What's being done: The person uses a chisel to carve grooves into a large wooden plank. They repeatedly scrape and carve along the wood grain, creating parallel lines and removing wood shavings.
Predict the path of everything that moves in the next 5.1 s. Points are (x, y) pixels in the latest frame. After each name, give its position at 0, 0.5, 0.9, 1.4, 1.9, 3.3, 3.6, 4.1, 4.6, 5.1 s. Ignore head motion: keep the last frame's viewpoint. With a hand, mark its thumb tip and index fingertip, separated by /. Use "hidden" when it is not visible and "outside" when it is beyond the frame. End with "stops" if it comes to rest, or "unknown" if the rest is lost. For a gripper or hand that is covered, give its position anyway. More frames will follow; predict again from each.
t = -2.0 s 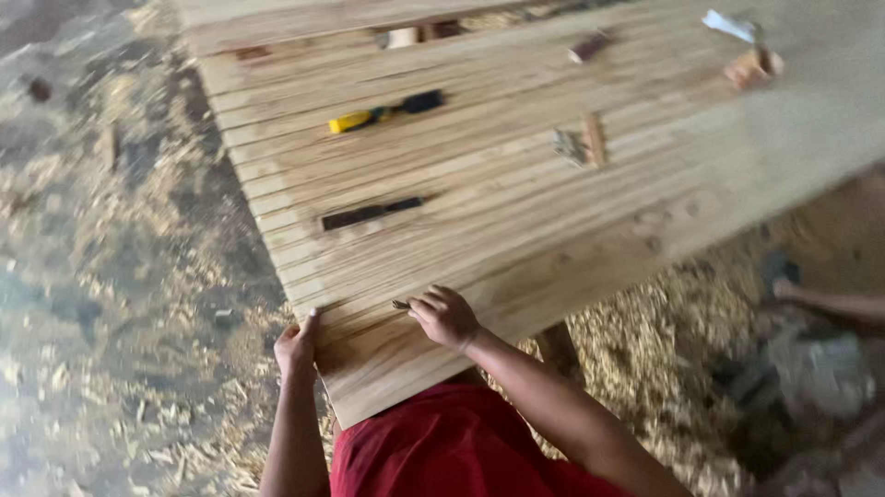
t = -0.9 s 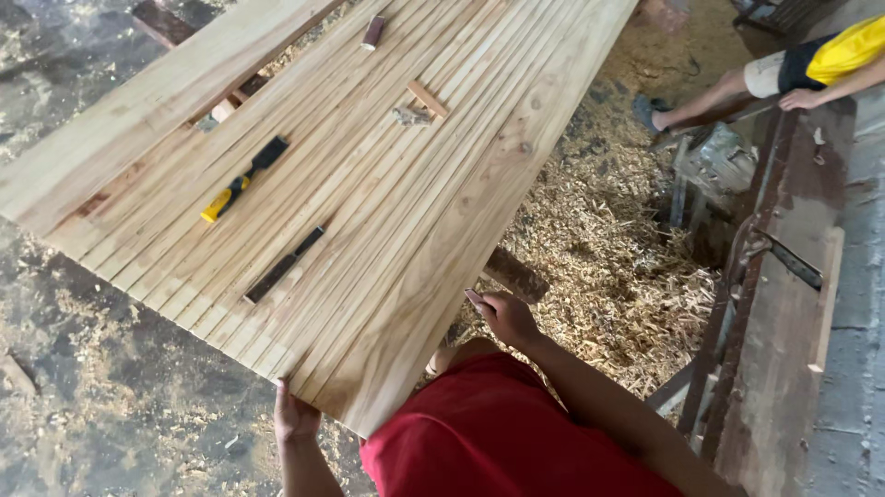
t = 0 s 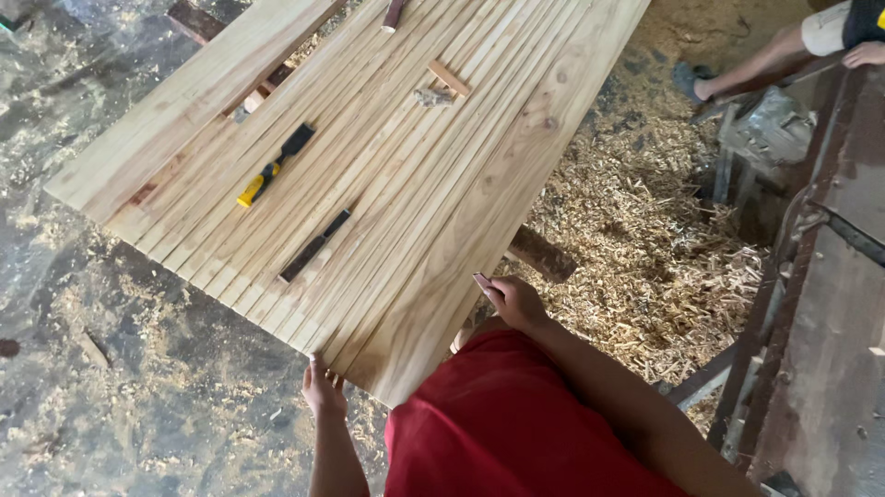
small folded sandpaper strip: (484, 283) (478, 248) (470, 226) (491, 224) (523, 215) (531, 178) (531, 115) (481, 94) (484, 100) (476, 96)
left hand: (309, 352)/(322, 351) (320, 328)/(310, 343) (381, 308)/(351, 300) (362, 287)/(327, 273) (375, 256)/(352, 248) (413, 274)/(376, 308) (424, 254)/(399, 297) (427, 264)/(414, 297) (420, 262)/(416, 306) (423, 248)/(420, 282)
right hand: (487, 290)/(487, 282) (480, 252)/(484, 254) (473, 230)/(475, 232) (490, 224)/(495, 227) (523, 218)/(528, 225) (534, 178)/(528, 178) (536, 121)/(527, 110) (481, 113)/(465, 118) (486, 119)/(468, 121) (478, 108)/(461, 109)

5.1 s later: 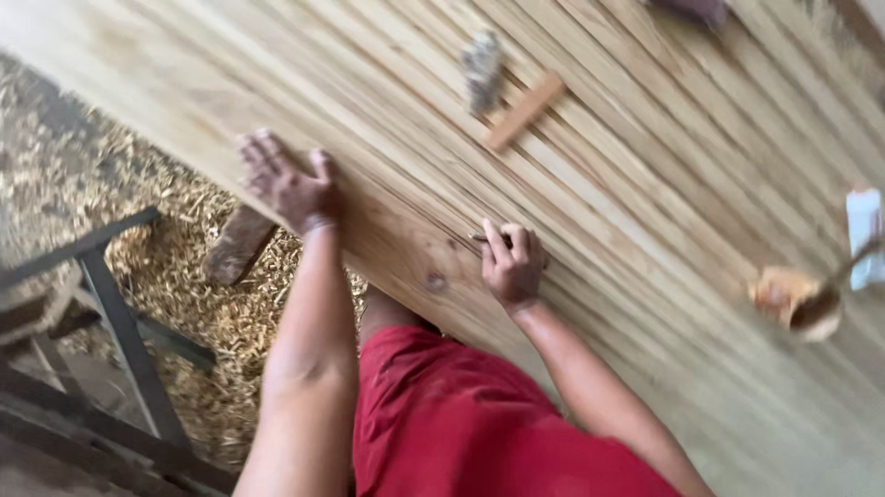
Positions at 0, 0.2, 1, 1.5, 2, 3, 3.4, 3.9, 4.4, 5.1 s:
small folded sandpaper strip: (498, 243) (476, 231) (497, 255) (498, 244) (482, 228) (489, 227) (420, 155) (438, 166) (436, 151) (520, 256)
left hand: (313, 150)/(263, 139) (329, 158)/(277, 143) (320, 148)/(246, 130) (348, 142)/(289, 117) (353, 143)/(298, 117) (353, 140)/(295, 118) (352, 145)/(299, 121) (362, 147)/(305, 121) stops
right hand: (484, 243)/(486, 223) (467, 233)/(465, 216) (491, 235)/(474, 207) (503, 236)/(486, 216) (494, 226)/(469, 201) (494, 226)/(475, 202) (427, 161)/(413, 140) (451, 178)/(434, 157) (445, 162)/(438, 149) (517, 246)/(504, 227)

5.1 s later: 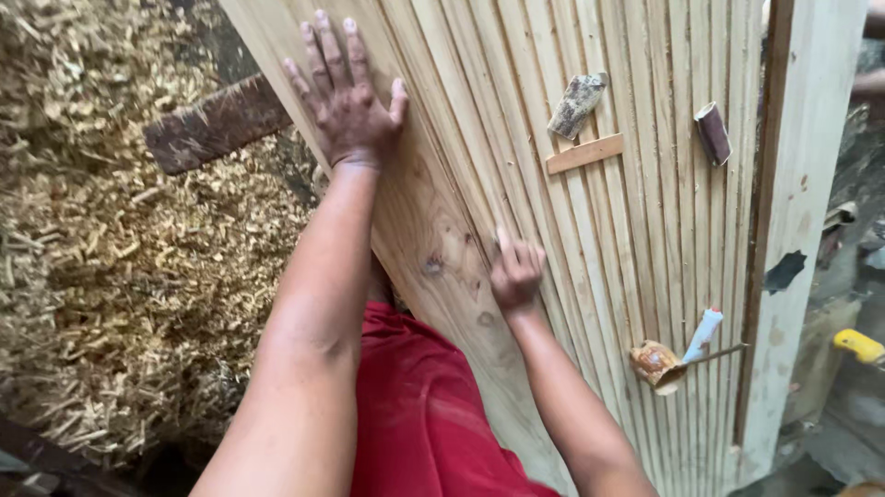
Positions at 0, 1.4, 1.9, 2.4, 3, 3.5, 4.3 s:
small folded sandpaper strip: (503, 247) (460, 131) (441, 96) (455, 123) (464, 142) (466, 161) (492, 259)
right hand: (500, 238)/(500, 218) (466, 137)/(458, 120) (446, 110)/(440, 84) (464, 136)/(459, 113) (468, 149)/(461, 127) (479, 179)/(474, 157) (496, 270)/(495, 254)

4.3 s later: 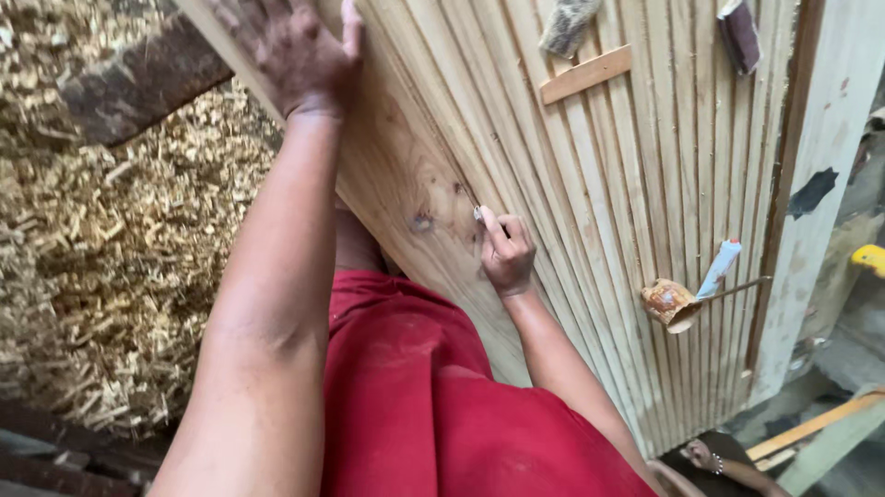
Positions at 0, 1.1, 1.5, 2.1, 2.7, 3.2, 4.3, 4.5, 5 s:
small folded sandpaper strip: (483, 218) (466, 183) (413, 74) (455, 177) (438, 136) (428, 129) (451, 191) (452, 193) (447, 184)
left hand: (353, 11)/outside outside (354, 9)/outside outside outside (355, 0)/outside outside outside outside
right hand: (488, 229)/(484, 212) (472, 186)/(465, 159) (422, 93)/(413, 64) (458, 170)/(450, 152) (448, 146)/(434, 120) (441, 138)/(422, 108) (461, 206)/(453, 178) (470, 204)/(458, 179) (463, 210)/(456, 178)

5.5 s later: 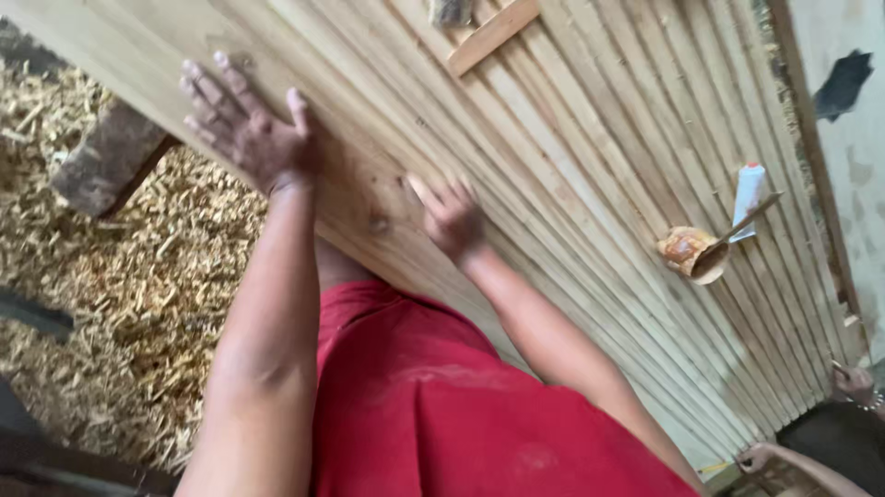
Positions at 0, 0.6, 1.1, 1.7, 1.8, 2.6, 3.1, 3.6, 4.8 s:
small folded sandpaper strip: (412, 189) (452, 221) (436, 213) (432, 228) (401, 180) (406, 147) (412, 153) (420, 161) (460, 145)
left hand: (289, 89)/(215, 60) (291, 84)/(215, 49) (291, 83)/(218, 52) (298, 82)/(223, 44) (300, 79)/(224, 40) (304, 65)/(228, 29) (297, 65)/(225, 38) (297, 64)/(223, 44) (297, 63)/(225, 31)
right hand: (435, 208)/(417, 182) (461, 224)/(444, 201) (451, 227)/(435, 200) (447, 218)/(429, 192) (424, 196)/(406, 165) (429, 174)/(408, 141) (436, 181)/(419, 154) (442, 188)/(429, 166) (474, 160)/(461, 138)

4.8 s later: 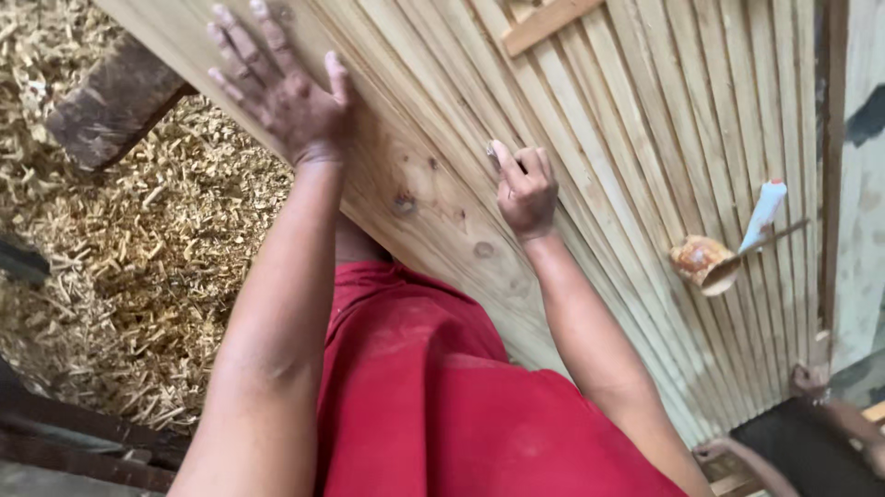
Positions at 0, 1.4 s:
small folded sandpaper strip: (495, 156) (534, 292)
left hand: (326, 50)/(250, 8) (345, 23)/outside
right hand: (505, 166)/(494, 142) outside

